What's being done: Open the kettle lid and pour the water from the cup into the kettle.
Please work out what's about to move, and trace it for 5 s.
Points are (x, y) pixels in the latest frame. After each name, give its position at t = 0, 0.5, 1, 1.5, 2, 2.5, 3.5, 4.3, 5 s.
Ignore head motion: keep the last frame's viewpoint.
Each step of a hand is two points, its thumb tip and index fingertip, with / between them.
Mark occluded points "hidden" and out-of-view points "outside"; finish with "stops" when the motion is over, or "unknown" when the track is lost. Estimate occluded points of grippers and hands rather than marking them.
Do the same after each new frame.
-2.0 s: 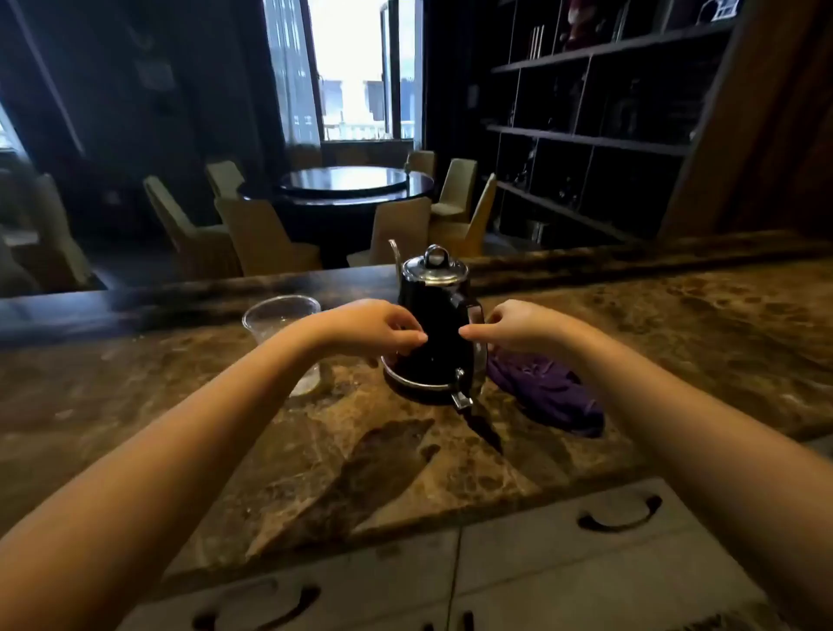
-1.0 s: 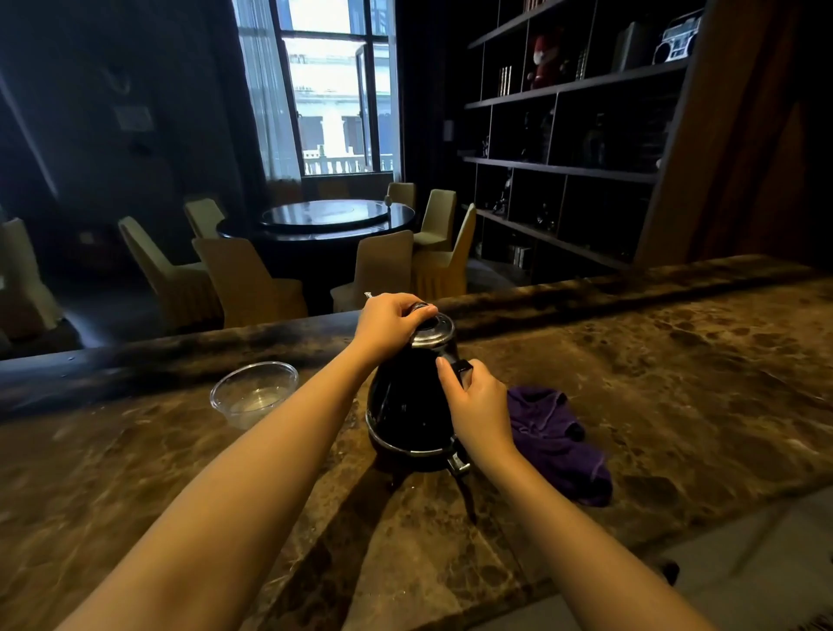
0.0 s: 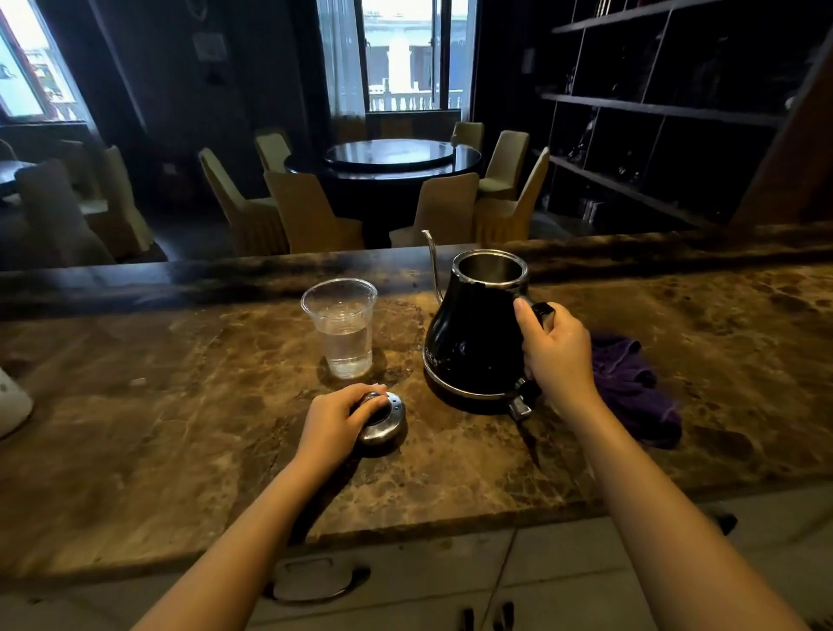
shiny metal kettle lid: (375, 419) (354, 418) stops
clear plastic cup: (344, 328) (344, 328) (346, 324) (367, 296) (409, 247) (428, 237) (433, 217) (441, 207) (452, 202)
left hand: (381, 399)/(386, 386) (355, 379)/(347, 366) (369, 338)/(328, 297) (390, 305)/(355, 259) (433, 263)/(412, 205) (447, 260)/(437, 198) (451, 255)/(452, 181) (453, 252)/(466, 170) (455, 241)/(484, 164)
right hand: (518, 299)/(527, 332) (527, 304)/(530, 331) (533, 302)/(536, 331) (535, 301)/(540, 327) stops

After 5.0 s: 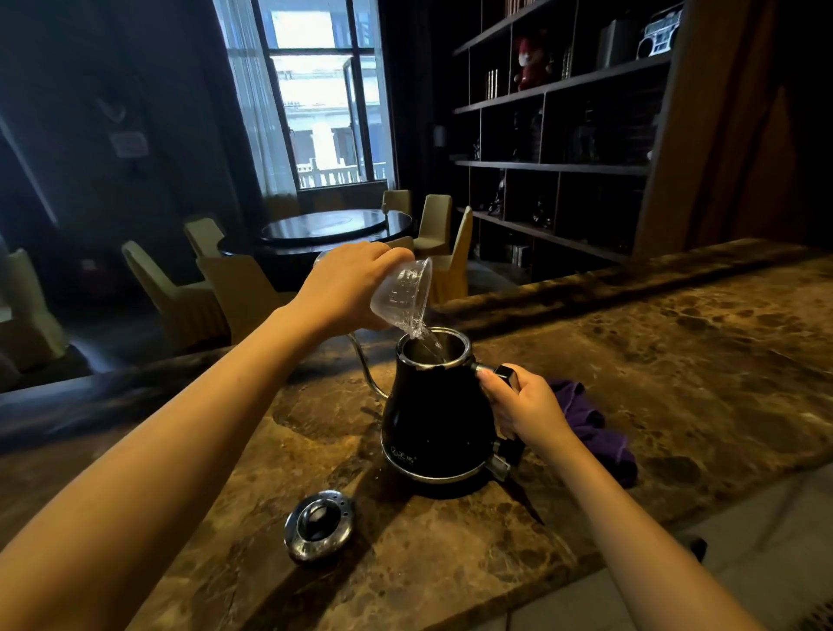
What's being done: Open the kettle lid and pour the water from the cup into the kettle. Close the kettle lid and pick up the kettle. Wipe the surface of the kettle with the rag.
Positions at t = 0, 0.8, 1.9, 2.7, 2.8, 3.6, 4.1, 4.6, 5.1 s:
shiny metal kettle lid: (319, 524) (319, 524) (331, 526) (440, 343) stops
clear plastic cup: (388, 290) (368, 321) (258, 423) stops
purple rag: (595, 431) (595, 431) (595, 431) (595, 431) (595, 431) (595, 431) (553, 414) (556, 401) (514, 363)
left hand: (397, 325)/(412, 253) (389, 350)/(373, 285) (334, 503)/(328, 484) (445, 320)/(434, 324) (446, 322)/(433, 327) (413, 329)/(396, 309) (423, 377)/(414, 408) (383, 366)/(382, 395) (383, 356)/(380, 383)
right hand: (479, 372)/(493, 395) (479, 370)/(492, 395) (469, 374)/(487, 404) (466, 377)/(483, 409) (465, 377)/(483, 409) (422, 428)/(428, 415) (528, 435)/(538, 403) (567, 397)/(561, 392) (515, 337)/(502, 317)

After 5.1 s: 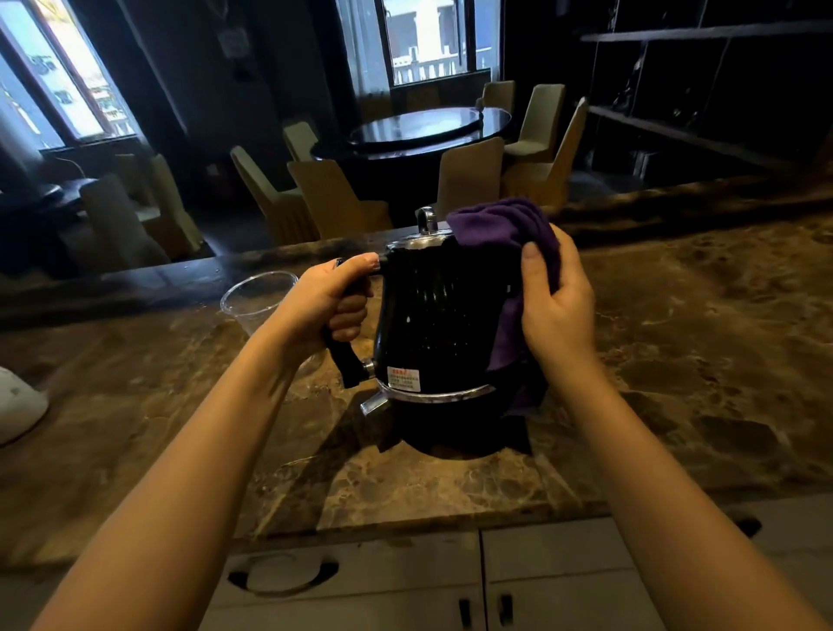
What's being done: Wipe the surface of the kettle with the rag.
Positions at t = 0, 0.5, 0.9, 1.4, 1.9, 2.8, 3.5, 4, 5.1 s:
black gooseneck kettle: (436, 325) (439, 323) (441, 323) (440, 324) (431, 341) (454, 340) (478, 334) (469, 332) (447, 335)
shiny metal kettle lid: (428, 235) (428, 235) (428, 235) (428, 235) (428, 235) (428, 235) (464, 258) (463, 261) (429, 255)
purple rag: (508, 273) (430, 336) (447, 388) (459, 292) (495, 388) (569, 346) (437, 401) (498, 419) (576, 424)
left hand: (374, 256)/(365, 285) (393, 254)/(379, 284) (386, 260)/(366, 294) (389, 256)/(375, 293) (376, 278)/(350, 311) (389, 280)/(382, 302) (483, 247)/(451, 238) (477, 253)/(476, 237) (333, 371)/(360, 318)
right hand: (527, 243)/(523, 218) (378, 376)/(378, 322) (421, 421)/(405, 391) (449, 273)/(474, 231) (511, 336)/(514, 328) (552, 302)/(550, 284) (423, 408)/(428, 380) (471, 401)/(477, 370) (570, 355)/(575, 348)

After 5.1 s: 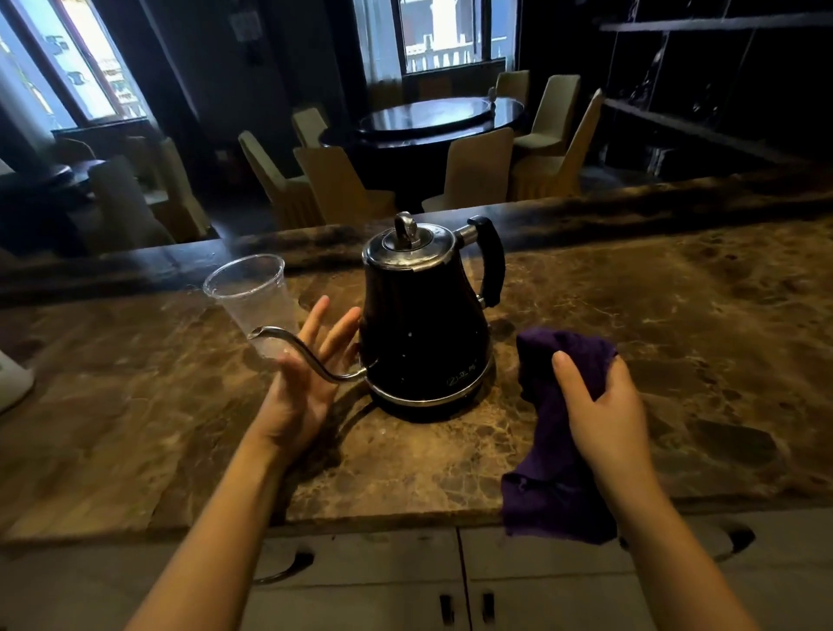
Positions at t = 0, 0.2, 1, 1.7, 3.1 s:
black gooseneck kettle: (424, 323) (422, 322) (416, 301) (430, 308) (437, 301)
shiny metal kettle lid: (409, 242) (409, 242) (409, 242) (409, 242) (428, 228)
purple rag: (560, 423) (543, 411) (485, 383) (513, 379) (508, 386)
left hand: (304, 357)/(343, 303) (326, 331)/(358, 313) (330, 306)/(368, 333) (387, 251)/(286, 186) (449, 205)/(461, 217)
right hand: (559, 350)/(566, 343) (545, 331)/(547, 320) (457, 410)/(454, 384) (492, 409)/(496, 368) (534, 314)/(544, 301)

